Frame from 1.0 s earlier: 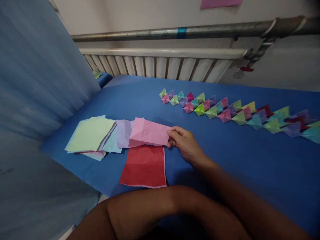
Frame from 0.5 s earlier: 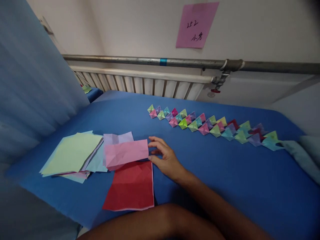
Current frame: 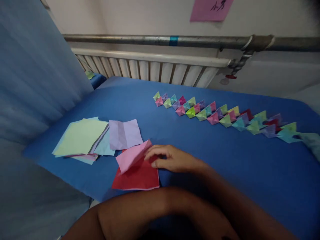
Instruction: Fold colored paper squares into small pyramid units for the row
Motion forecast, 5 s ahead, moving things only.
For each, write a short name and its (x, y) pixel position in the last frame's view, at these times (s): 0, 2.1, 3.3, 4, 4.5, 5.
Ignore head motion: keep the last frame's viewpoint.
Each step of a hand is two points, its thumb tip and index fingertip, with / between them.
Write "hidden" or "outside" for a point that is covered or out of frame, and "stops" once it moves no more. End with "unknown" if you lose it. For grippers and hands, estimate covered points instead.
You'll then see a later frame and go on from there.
red paper square: (138, 177) (130, 185) (131, 186) (128, 186) (249, 124) (208, 162)
left hand: outside outside outside (247, 229)/(250, 232) (198, 162)/(200, 163) (170, 143)/(177, 137)
right hand: (153, 165)/(146, 163) (148, 201)/(141, 194) (150, 193)/(143, 192) (150, 199)/(144, 206) (319, 147)/(317, 145) (233, 188)/(223, 187)

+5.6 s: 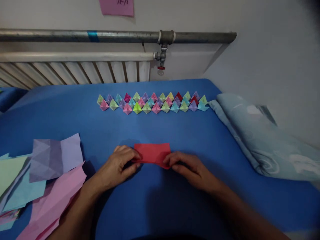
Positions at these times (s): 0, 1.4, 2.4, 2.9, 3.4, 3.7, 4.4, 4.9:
red paper square: (152, 154) (152, 153) (151, 157) (150, 158) (147, 159) (145, 156) stops
left hand: (137, 164)/(141, 159) (144, 161)/(146, 159) (144, 160)/(147, 159) (142, 159)/(145, 160) (148, 171)/(147, 169) (146, 166)/(147, 166) (143, 162)/(139, 167) (141, 163)/(145, 163)
right hand: (173, 167)/(169, 167) (160, 154)/(156, 146) (157, 152)/(152, 150) (164, 160)/(157, 160) (159, 165)/(155, 163) (161, 159)/(158, 161) (159, 155)/(160, 156) (160, 156)/(159, 158)

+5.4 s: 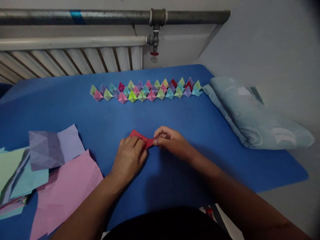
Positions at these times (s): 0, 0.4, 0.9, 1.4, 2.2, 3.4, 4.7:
red paper square: (144, 140) (151, 148) (150, 149) (154, 152) (155, 151) (152, 144) (147, 145)
left hand: (145, 148)/(144, 146) (146, 143)/(145, 146) (143, 141)/(142, 138) (144, 149)/(151, 150) (150, 162)/(153, 151) (149, 150)/(146, 152) (137, 147)/(140, 140)
right hand: (154, 140)/(155, 138) (152, 145)/(150, 137) (149, 141)/(148, 135) (154, 144)/(149, 135) (167, 156)/(159, 155) (167, 150)/(167, 154) (158, 149)/(157, 149)

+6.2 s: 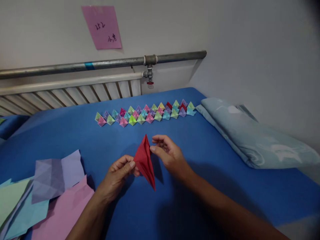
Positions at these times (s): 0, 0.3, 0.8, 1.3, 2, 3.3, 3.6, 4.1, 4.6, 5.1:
red paper square: (145, 161) (148, 162) (150, 165) (145, 169) (140, 169) (141, 167) (143, 168) stops
left hand: (136, 160)/(136, 166) (139, 162)/(138, 168) (143, 164)/(141, 168) (142, 163)/(140, 153) (139, 163)/(138, 158) (138, 165)/(135, 155) (135, 165)/(135, 156) (136, 174)/(145, 172) (138, 175)/(143, 173) (137, 168)/(140, 169)
right hand: (151, 147)/(152, 140) (152, 151)/(150, 141) (147, 159)/(146, 150) (144, 160)/(140, 150) (146, 160)/(137, 158) (143, 163)/(141, 154) (149, 162)/(143, 157) (151, 162)/(148, 165) (151, 175)/(146, 174) (151, 171)/(150, 172)

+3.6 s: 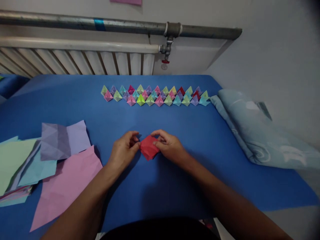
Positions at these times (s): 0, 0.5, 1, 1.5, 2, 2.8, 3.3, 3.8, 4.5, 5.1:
left hand: (142, 143)/(142, 135) (141, 152)/(150, 151) (144, 152)/(149, 151) (143, 146)/(146, 148) (142, 143)/(141, 146) (143, 144)/(151, 144) (142, 147)/(149, 147) (138, 148)/(148, 146) (142, 149)/(147, 147) (142, 146)/(145, 146)
right hand: (155, 143)/(150, 137) (158, 143)/(154, 145) (156, 154)/(152, 152) (157, 151)/(155, 152) (158, 145)/(160, 149) (161, 145)/(162, 147) (153, 154)/(150, 155) (149, 155)/(148, 151) (147, 154)/(148, 150) (151, 149)/(149, 150)

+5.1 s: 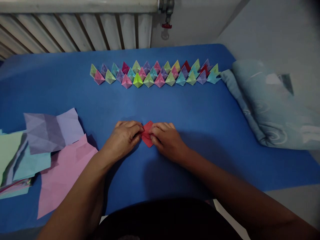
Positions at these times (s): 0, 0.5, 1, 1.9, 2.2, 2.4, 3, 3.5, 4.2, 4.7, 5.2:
red paper square: (147, 134) (147, 134) (147, 134) (146, 134) (148, 132) (148, 133) (150, 135) (150, 135) (168, 106) (168, 111) (169, 116)
left hand: (141, 133)/(145, 133) (140, 132)/(141, 134) (142, 130)/(140, 132) (138, 130)/(137, 129) (138, 130)/(135, 129) (138, 130)/(135, 129) (150, 127)/(152, 123) (146, 130)/(149, 125) (171, 117)/(160, 116) (171, 120)/(164, 119) (174, 125)/(167, 124)
right hand: (151, 136)/(149, 137) (152, 133)/(150, 135) (151, 130)/(151, 133) (150, 137)/(147, 127) (149, 140)/(143, 131) (151, 141)/(146, 132) (154, 143)/(150, 135) (168, 127)/(162, 120) (175, 115)/(173, 109) (172, 115)/(169, 117) (168, 120)/(167, 122)

